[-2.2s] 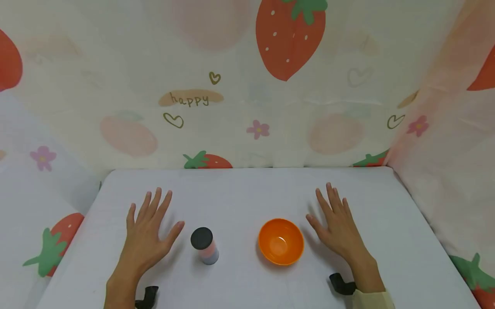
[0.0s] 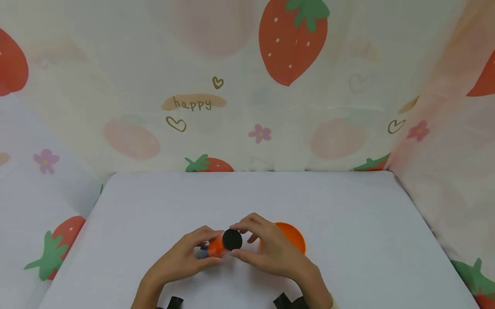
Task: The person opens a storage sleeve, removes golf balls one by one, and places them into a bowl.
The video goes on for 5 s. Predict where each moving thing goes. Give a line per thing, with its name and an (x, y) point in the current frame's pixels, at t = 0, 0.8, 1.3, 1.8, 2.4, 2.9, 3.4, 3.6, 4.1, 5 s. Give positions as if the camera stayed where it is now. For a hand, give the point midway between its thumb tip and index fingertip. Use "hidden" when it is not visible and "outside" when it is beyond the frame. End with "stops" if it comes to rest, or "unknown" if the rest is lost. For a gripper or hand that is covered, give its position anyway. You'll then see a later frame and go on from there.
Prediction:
clear plastic storage sleeve: (216, 247) (216, 246) (215, 245) (210, 248) (207, 249) (196, 237) (192, 235) (194, 237) (197, 233) (206, 234)
black round cap: (232, 239) (238, 239) (237, 238) (234, 241) (234, 246) (231, 233) (219, 256) (218, 263) (224, 269) (223, 270)
orange golf ball: (223, 243) (228, 242) (226, 241) (223, 244) (220, 247) (207, 230) (203, 227) (205, 230) (209, 227) (219, 233)
orange golf ball: (214, 248) (215, 246) (212, 245) (208, 248) (204, 248) (191, 239) (188, 238) (189, 239) (192, 235) (201, 233)
blue golf ball: (203, 252) (201, 250) (199, 250) (194, 252) (191, 252) (177, 246) (177, 247) (178, 246) (179, 243) hidden
left hand: (225, 242) (222, 243) (220, 241) (217, 244) (215, 245) (202, 234) (197, 231) (198, 232) (200, 230) (205, 230)
right hand: (229, 234) (232, 238) (230, 236) (228, 240) (228, 242) (225, 231) (216, 251) (214, 258) (217, 255) (229, 228)

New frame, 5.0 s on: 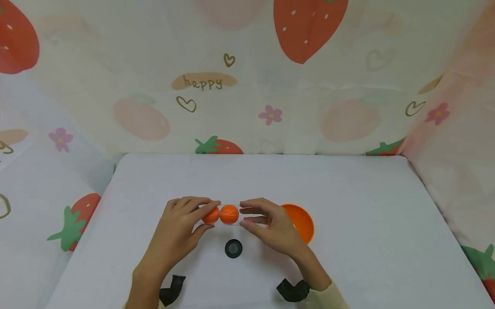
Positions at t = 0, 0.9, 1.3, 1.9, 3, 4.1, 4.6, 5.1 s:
orange golf ball: (229, 215) (239, 215) (240, 215) (247, 215) (288, 216) (291, 222) (290, 232) (290, 232)
blue golf ball: hidden (201, 207) (201, 208) (199, 211) (194, 222) (197, 222) stops
right hand: (238, 210) (240, 211) (241, 211) (246, 210) (281, 211) (281, 218) (283, 213) (278, 212)

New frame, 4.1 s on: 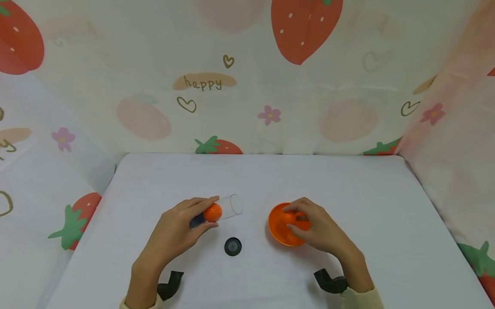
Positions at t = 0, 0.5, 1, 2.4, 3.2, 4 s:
orange golf ball: (289, 220) (280, 223) stops
orange golf ball: (213, 213) (214, 213) (216, 215) (220, 214) (247, 219) (259, 216)
blue golf ball: (197, 220) (198, 219) (200, 221) (202, 210) (227, 216) (230, 214)
right hand: (280, 216) (282, 211) (277, 210) (246, 214) (246, 214) (256, 211)

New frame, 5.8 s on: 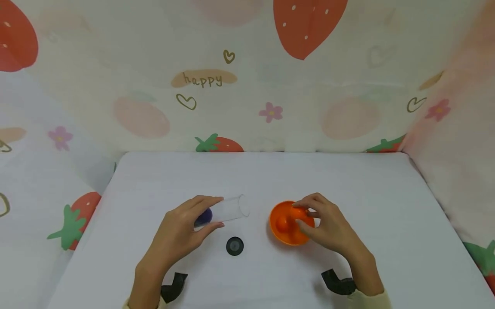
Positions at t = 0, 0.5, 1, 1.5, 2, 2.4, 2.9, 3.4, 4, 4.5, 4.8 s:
orange golf ball: (299, 216) (299, 220) (296, 229) stops
blue golf ball: (203, 216) (205, 217) (205, 218) (207, 219) (208, 215) (206, 210) (220, 214) (226, 215) (236, 215) (252, 217) (256, 216)
right hand: (289, 212) (291, 213) (289, 210) (284, 210) (275, 208) (256, 213) (250, 214) (249, 214) (249, 214) (250, 213) (253, 212)

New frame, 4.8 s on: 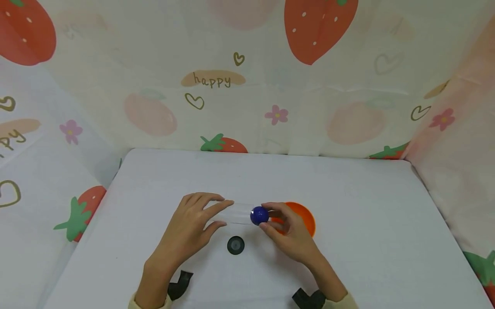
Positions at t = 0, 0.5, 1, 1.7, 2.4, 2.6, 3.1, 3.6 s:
clear plastic storage sleeve: (229, 212) (227, 211) (219, 208) (219, 207) (215, 207) (214, 213) (208, 225) (206, 228)
blue golf ball: (259, 215) (275, 209) (295, 204) (295, 211) (293, 217) stops
left hand: (228, 209) (228, 208) (220, 204) (220, 205) (219, 206) (217, 211) (210, 222) (210, 225)
right hand: (257, 211) (272, 207) (288, 203) (291, 207) (302, 200) (304, 199) (305, 199) (308, 199)

